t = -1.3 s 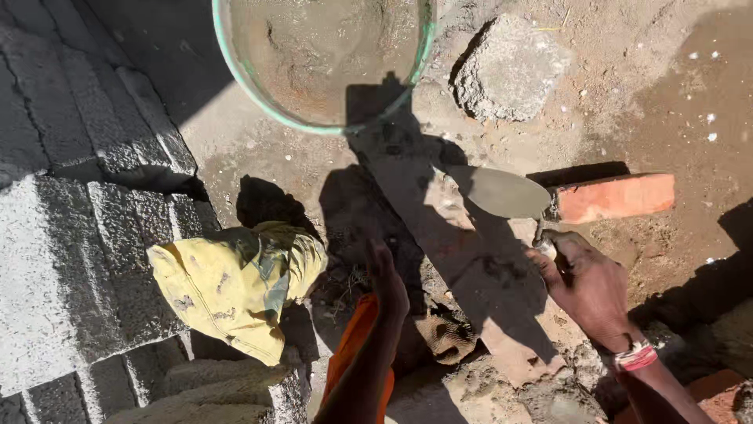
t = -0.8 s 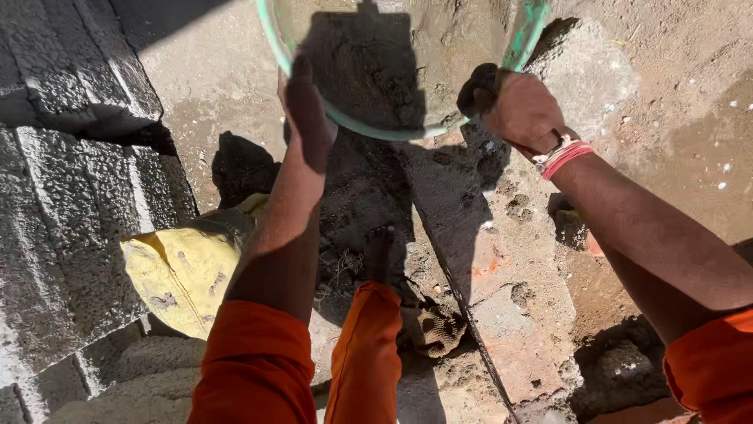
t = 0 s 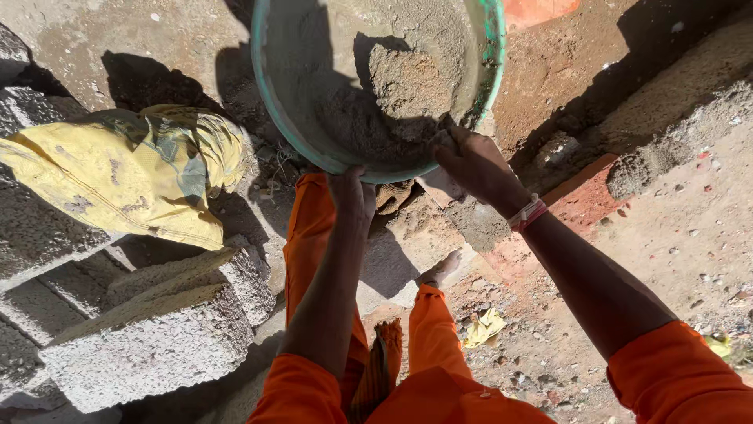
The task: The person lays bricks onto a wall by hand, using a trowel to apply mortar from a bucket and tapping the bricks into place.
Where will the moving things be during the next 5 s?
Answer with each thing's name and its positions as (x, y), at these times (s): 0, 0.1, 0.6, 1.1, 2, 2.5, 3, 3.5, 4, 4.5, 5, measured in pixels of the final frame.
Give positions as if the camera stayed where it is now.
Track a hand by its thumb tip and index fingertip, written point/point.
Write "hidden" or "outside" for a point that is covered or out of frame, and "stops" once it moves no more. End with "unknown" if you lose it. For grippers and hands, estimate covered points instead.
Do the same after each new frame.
green plastic mortar basin: (376, 65) (372, 67) (391, 47) (464, 8) (464, 8) (464, 8) (464, 8) (464, 8) (464, 8) (432, 23) (474, 33)
metal mason's trowel: (414, 94) (450, 108) (672, 264) (650, 251) (606, 245) (611, 251) (587, 241) (556, 285) (582, 229) (505, 20) (490, 85)
left hand: (366, 168)/(338, 148) (364, 159)/(333, 137) (367, 135)/(322, 132) (617, 167)/(584, 158) (600, 149)/(561, 146) (601, 157)/(563, 150) (610, 255)/(589, 228) (588, 245)/(570, 226) (521, 209)/(513, 172) (376, 144)/(368, 125) (412, 165)/(396, 146)
right hand: (437, 150)/(444, 151) (474, 168)/(476, 171) (638, 330)/(644, 311) (623, 306)/(636, 297) (608, 305)/(611, 289) (612, 311)/(614, 295) (578, 264)/(566, 262) (549, 324)/(534, 319) (558, 298)/(564, 286) (532, 77)/(535, 65) (536, 140)/(536, 127)

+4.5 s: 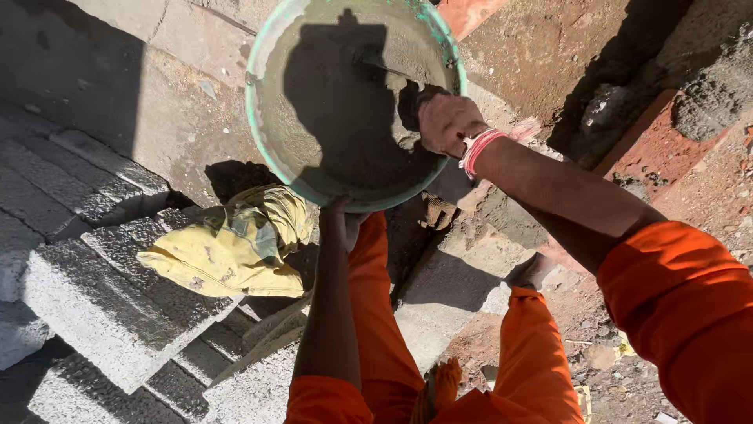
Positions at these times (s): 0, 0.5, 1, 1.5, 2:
green plastic mortar basin: (355, 97) (369, 101) (368, 89) (352, 86) (363, 66)
metal mason's trowel: (394, 80) (418, 123) (389, 165) (600, 228) (619, 182)
left hand: (345, 195)/(343, 181) (363, 208)/(354, 195) (362, 199)/(358, 190) (377, 203)/(377, 179) (379, 198)/(375, 166)
right hand: (436, 110)/(438, 99) (476, 153)/(474, 141) (426, 203)/(428, 191) (599, 279)/(605, 255) (611, 223)/(625, 209)

